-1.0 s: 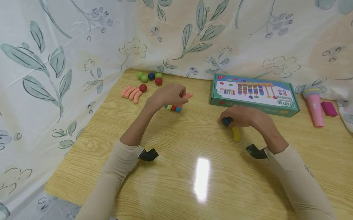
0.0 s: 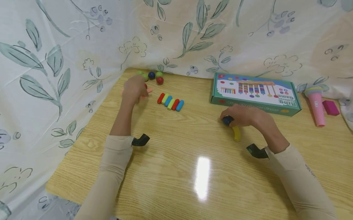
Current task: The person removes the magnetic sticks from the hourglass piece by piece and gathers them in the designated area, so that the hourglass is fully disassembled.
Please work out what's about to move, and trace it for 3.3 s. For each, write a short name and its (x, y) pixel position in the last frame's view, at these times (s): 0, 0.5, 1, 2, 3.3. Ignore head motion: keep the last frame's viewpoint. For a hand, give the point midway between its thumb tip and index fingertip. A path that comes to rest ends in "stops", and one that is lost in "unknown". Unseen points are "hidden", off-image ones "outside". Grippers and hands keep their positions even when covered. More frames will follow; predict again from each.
pink curved magnetic stick: (148, 92) (144, 95) (142, 95) (141, 96) hidden
dark blue magnetic ball: (227, 120) (227, 120) (227, 120) (204, 99) (175, 76)
yellow curved magnetic stick: (237, 133) (238, 132) (237, 132) (193, 107) (147, 98)
left hand: (144, 94) (142, 97) (141, 98) (199, 109) (147, 99)
right hand: (227, 124) (228, 125) (226, 124) (204, 103) (174, 77)

